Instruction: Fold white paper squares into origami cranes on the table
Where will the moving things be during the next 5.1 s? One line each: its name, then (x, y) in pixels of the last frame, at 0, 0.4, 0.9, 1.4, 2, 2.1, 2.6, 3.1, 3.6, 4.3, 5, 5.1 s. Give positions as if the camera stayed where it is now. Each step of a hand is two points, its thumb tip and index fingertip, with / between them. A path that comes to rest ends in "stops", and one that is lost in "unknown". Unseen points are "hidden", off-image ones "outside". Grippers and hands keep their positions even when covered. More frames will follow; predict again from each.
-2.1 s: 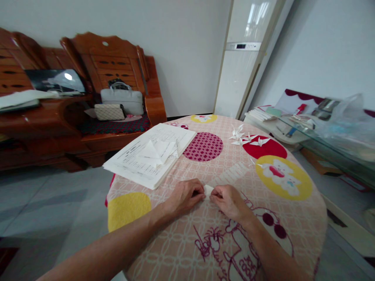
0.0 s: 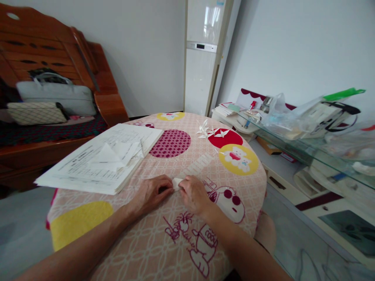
right hand: (181, 190)/(180, 192) (179, 191)/(180, 194) (180, 190)/(179, 192) (183, 191)/(181, 192) (187, 192)/(180, 195) (188, 192)/(181, 195) (188, 193)/(183, 200) (188, 192)/(182, 197) (187, 195)/(184, 199) (187, 195)/(183, 198) (182, 193)/(181, 196) (181, 195)/(177, 196)

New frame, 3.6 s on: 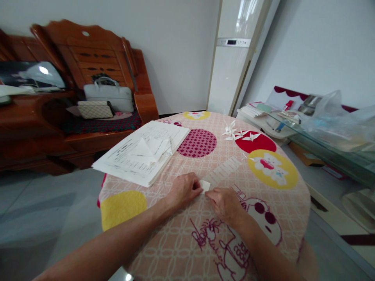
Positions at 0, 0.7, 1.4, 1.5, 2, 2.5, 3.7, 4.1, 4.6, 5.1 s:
left hand: (199, 189)/(197, 190) (198, 188)/(197, 190) (198, 188)/(197, 190) (199, 187)/(197, 190) (194, 187)/(191, 193) (190, 189)/(191, 193) (197, 189)/(191, 191) (198, 189)/(191, 192) (190, 189)/(190, 191) (184, 191)/(193, 187)
right hand: (213, 199)/(209, 202) (213, 199)/(208, 201) (208, 196)/(207, 198) (207, 198)/(203, 197) (209, 199)/(203, 199) (209, 199)/(201, 197) (205, 200)/(201, 197) stops

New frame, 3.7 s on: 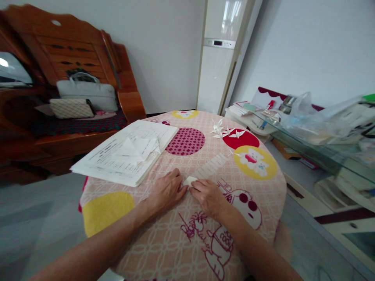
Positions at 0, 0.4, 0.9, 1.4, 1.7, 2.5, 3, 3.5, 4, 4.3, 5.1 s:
folded white origami paper: (189, 182) (189, 181) (188, 183) (188, 183) (189, 183) (190, 184) (191, 182) (190, 183) (191, 184) (190, 190) (190, 192)
left hand: (186, 186)/(180, 189) (186, 186)/(180, 189) (178, 186)/(178, 188) (173, 189)/(181, 184) (177, 190)/(185, 192) (177, 191)/(183, 195) (184, 186)/(186, 186) (188, 187)/(189, 185) (195, 189)/(193, 192) (194, 186)/(187, 190) (185, 188)/(181, 192)
right hand: (193, 196)/(190, 193) (192, 195)/(190, 193) (193, 196)/(191, 194) (193, 196)/(191, 195) (192, 196)/(187, 192) (196, 194)/(196, 198) (194, 185)/(189, 174) (196, 186)/(190, 169) (196, 182)/(197, 166) (195, 186)/(193, 169) (195, 190)/(192, 189)

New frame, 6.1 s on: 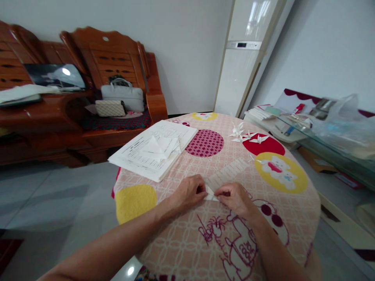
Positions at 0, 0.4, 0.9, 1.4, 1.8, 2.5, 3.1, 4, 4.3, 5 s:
right hand: (221, 197)/(213, 199) (222, 199)/(214, 199) (222, 198)/(213, 198) (223, 198)/(213, 199) (224, 198)/(213, 199) (216, 197)/(215, 200) (218, 197)/(216, 200) (216, 197)/(214, 201) (211, 199)/(211, 205) (212, 202)/(210, 206)

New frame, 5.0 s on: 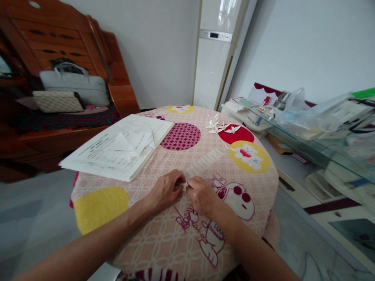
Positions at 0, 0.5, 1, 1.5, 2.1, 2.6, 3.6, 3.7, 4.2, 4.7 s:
folded white origami paper: (185, 186) (184, 186) (186, 182) (182, 184) (183, 187) (189, 178) (189, 165) (189, 166) stops
left hand: (179, 187)/(183, 185) (177, 187)/(184, 185) (181, 190)/(183, 194) (176, 196)/(178, 201) (182, 182)/(181, 179) (188, 174)/(188, 173) (191, 162)/(189, 161) (191, 160)/(189, 162) (191, 162)/(191, 162) (190, 161)/(192, 161)
right hand: (190, 193)/(188, 197) (188, 193)/(188, 197) (189, 194)/(188, 197) (191, 193)/(189, 197) (196, 194)/(189, 199) (191, 177)/(193, 182) (192, 162)/(193, 169) stops

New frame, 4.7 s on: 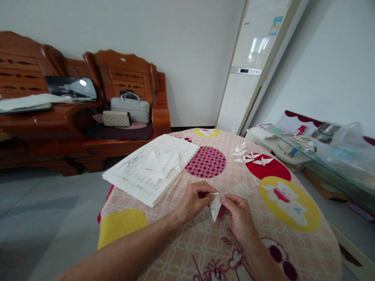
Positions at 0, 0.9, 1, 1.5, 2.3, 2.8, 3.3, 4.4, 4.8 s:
left hand: (219, 197)/(220, 196) (218, 197)/(217, 198) (218, 197)/(216, 198) (215, 198)/(222, 198) (214, 201)/(225, 201) (217, 198)/(215, 196) (213, 197)/(211, 195) (219, 195)/(215, 202) (217, 197)/(214, 201)

